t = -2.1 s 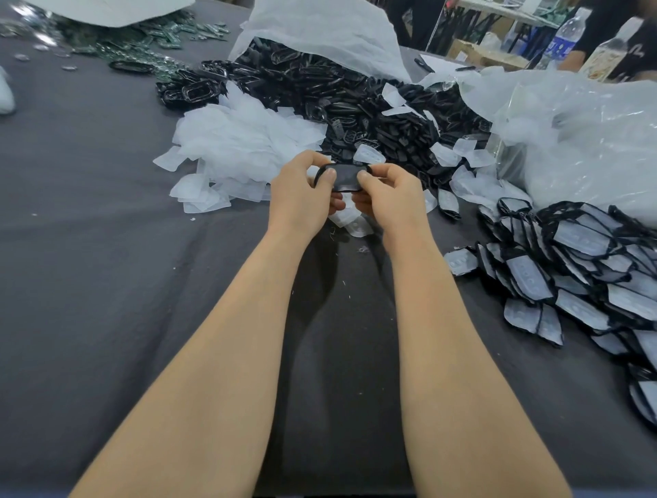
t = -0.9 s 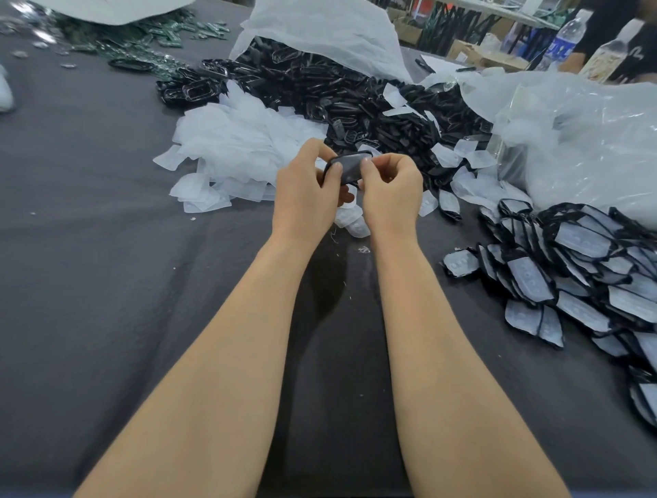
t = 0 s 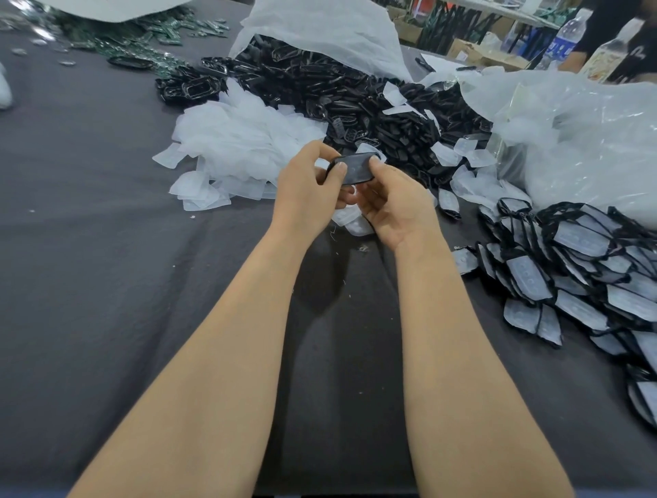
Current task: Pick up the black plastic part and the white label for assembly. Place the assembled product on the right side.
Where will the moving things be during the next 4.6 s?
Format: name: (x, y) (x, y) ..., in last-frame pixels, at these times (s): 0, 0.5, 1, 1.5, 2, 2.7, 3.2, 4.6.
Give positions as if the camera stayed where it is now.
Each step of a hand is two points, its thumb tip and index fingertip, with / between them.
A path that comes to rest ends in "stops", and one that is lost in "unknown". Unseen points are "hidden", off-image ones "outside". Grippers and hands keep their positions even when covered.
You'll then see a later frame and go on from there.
black oval plastic part with white label: (354, 168) (352, 172) (357, 176) (347, 168) (348, 169) (588, 225) hidden hidden
left hand: (339, 164)/(340, 161) (338, 170)/(339, 166) (340, 171)/(344, 170) (336, 169)/(331, 163) (332, 174)/(335, 158) (573, 204)/(556, 198) (525, 163)/(516, 154) (295, 99)/(300, 87)
right hand: (366, 164)/(366, 167) (365, 164)/(362, 167) (370, 169)/(371, 167) (356, 175)/(362, 159) (365, 169)/(364, 161) (632, 225)/(622, 231) (571, 182)/(576, 168) (329, 107)/(320, 111)

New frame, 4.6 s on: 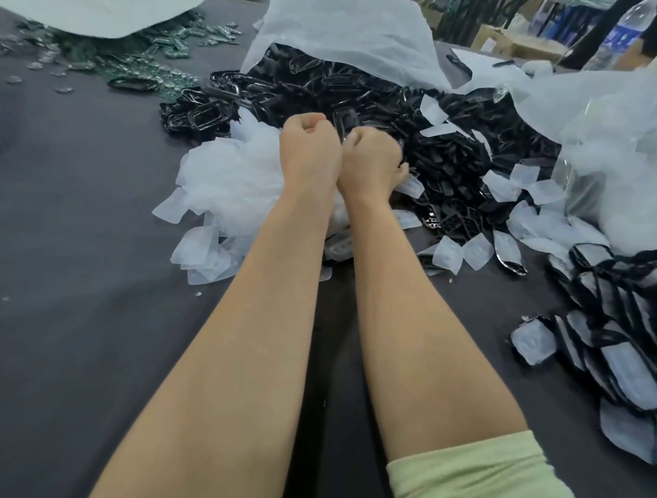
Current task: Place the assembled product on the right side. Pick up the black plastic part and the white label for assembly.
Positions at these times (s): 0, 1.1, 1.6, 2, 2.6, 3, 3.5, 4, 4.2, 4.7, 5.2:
black oval plastic part: hidden (357, 189) (386, 211) (391, 209) (393, 216) (399, 217) (361, 198) (345, 189) (352, 194) (395, 210) (403, 211)
left hand: (319, 132)/(325, 116) (346, 203)/(344, 198) (352, 208)/(362, 195) (351, 210)/(364, 193) (378, 214)/(381, 203) (380, 218)/(389, 206) (340, 198)/(347, 191) (323, 194)/(326, 188) (329, 199)/(332, 188) (390, 212)/(394, 210) (397, 221)/(401, 217)
right hand: (359, 135)/(347, 137) (410, 202)/(399, 207) (428, 213)/(429, 199) (418, 223)/(434, 207) (411, 211)/(426, 217) (420, 211)/(432, 207) (413, 215)/(415, 213) (430, 222)/(424, 221) (426, 220)/(427, 208) (422, 204)/(427, 208) (420, 209)/(426, 202)

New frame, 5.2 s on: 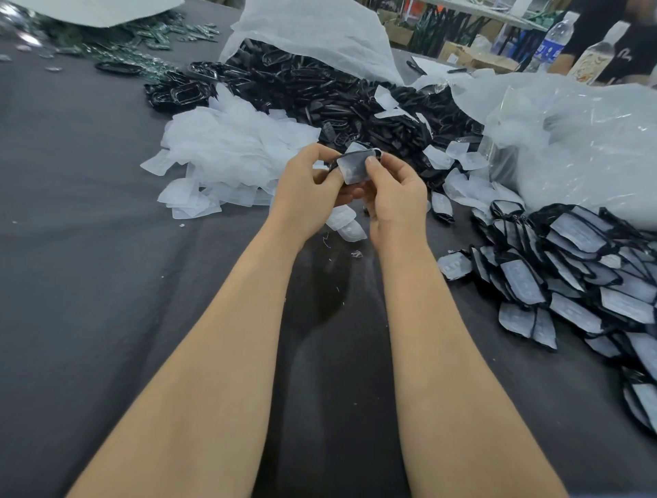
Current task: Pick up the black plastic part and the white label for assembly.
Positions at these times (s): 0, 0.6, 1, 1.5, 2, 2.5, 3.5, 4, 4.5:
black oval plastic part: (351, 162) (349, 165) (350, 166) (347, 169) (344, 173) (340, 170) (341, 170) (328, 165) (345, 170)
translucent white label: (355, 167) (352, 172) (353, 172) (348, 170) (344, 174) (341, 170) (343, 170) (332, 161) (346, 170)
left hand: (345, 168)/(347, 162) (338, 169)/(346, 164) (337, 170)/(343, 169) (334, 173)/(336, 167) (330, 179)/(334, 171) (330, 174)/(328, 168) (337, 173)/(334, 168) (323, 163)/(322, 158) (333, 171)/(337, 165)
right hand: (366, 163)/(371, 158) (365, 166)/(357, 175) (368, 164)/(360, 171) (358, 173)/(353, 174) (349, 173)/(352, 175) (354, 168)/(366, 159) (358, 166)/(362, 163) (350, 164)/(350, 159) (359, 169)/(358, 171)

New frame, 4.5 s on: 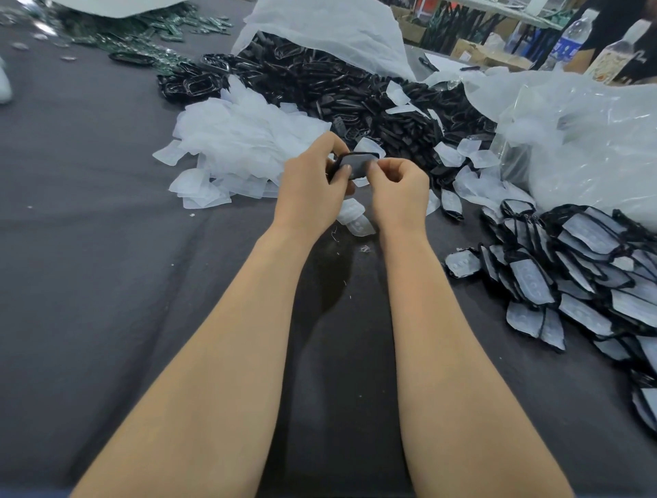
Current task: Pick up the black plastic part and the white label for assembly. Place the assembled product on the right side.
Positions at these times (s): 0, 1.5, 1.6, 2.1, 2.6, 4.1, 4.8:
left hand: (343, 164)/(347, 158) (343, 163)/(349, 164) (342, 163)/(348, 165) (340, 172)/(345, 160) (335, 170)/(342, 149) (323, 103)/(333, 95) (295, 100)/(302, 87)
right hand: (369, 163)/(369, 166) (371, 168)/(370, 168) (371, 166)/(367, 168) (363, 170)/(364, 165) (370, 174)/(360, 167) (383, 136)/(370, 127) (318, 115)/(319, 104)

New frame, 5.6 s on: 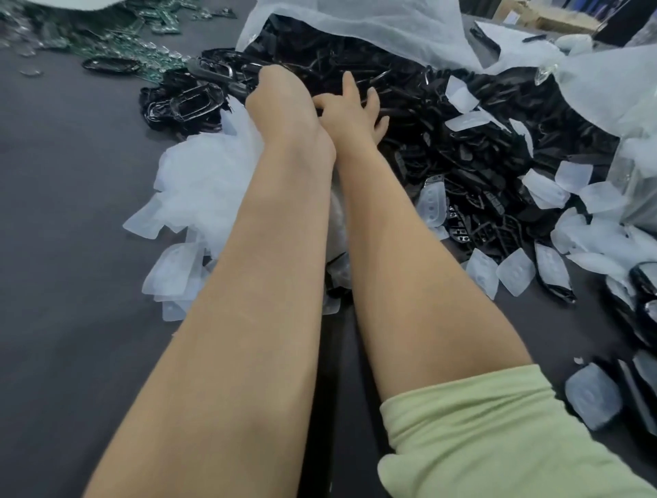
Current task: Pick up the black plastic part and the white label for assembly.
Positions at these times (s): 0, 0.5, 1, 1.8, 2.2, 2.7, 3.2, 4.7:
black oval plastic part: hidden hidden hidden (390, 115) (448, 197) (367, 197) (344, 203) (418, 240)
right hand: (309, 118)/(302, 115) (341, 111)/(346, 107) (361, 125)/(356, 115) (402, 126)/(407, 103) (437, 202)/(429, 202) (411, 267)/(424, 262) (364, 275)/(397, 247) (441, 236)/(459, 226)

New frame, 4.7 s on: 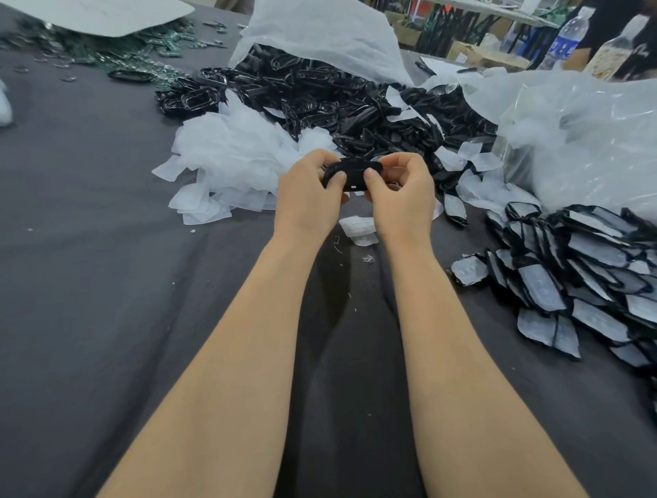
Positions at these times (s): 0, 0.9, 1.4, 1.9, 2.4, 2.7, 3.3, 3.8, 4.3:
black oval plastic part: (353, 174) (337, 161) (340, 163) (362, 166) (360, 172) (359, 175) (363, 184) (359, 176) (404, 162)
translucent white label: (357, 226) (359, 195) (360, 160) (367, 166) (362, 172) (360, 175) (365, 184) (360, 176) (407, 163)
left hand: (338, 171)/(345, 165) (323, 161)/(324, 154) (336, 164)/(339, 157) (344, 163)/(355, 153) (344, 170)/(350, 161) (347, 171)/(350, 165) (344, 174)/(352, 172) (349, 175)/(349, 164) (388, 163)/(381, 154)
right hand: (368, 172)/(378, 163) (373, 194)/(370, 189) (377, 158)/(380, 155) (379, 166)/(391, 158) (378, 169)/(381, 163) (377, 170)/(381, 168) (377, 176)/(380, 175) (371, 179)/(380, 169) (429, 158)/(434, 159)

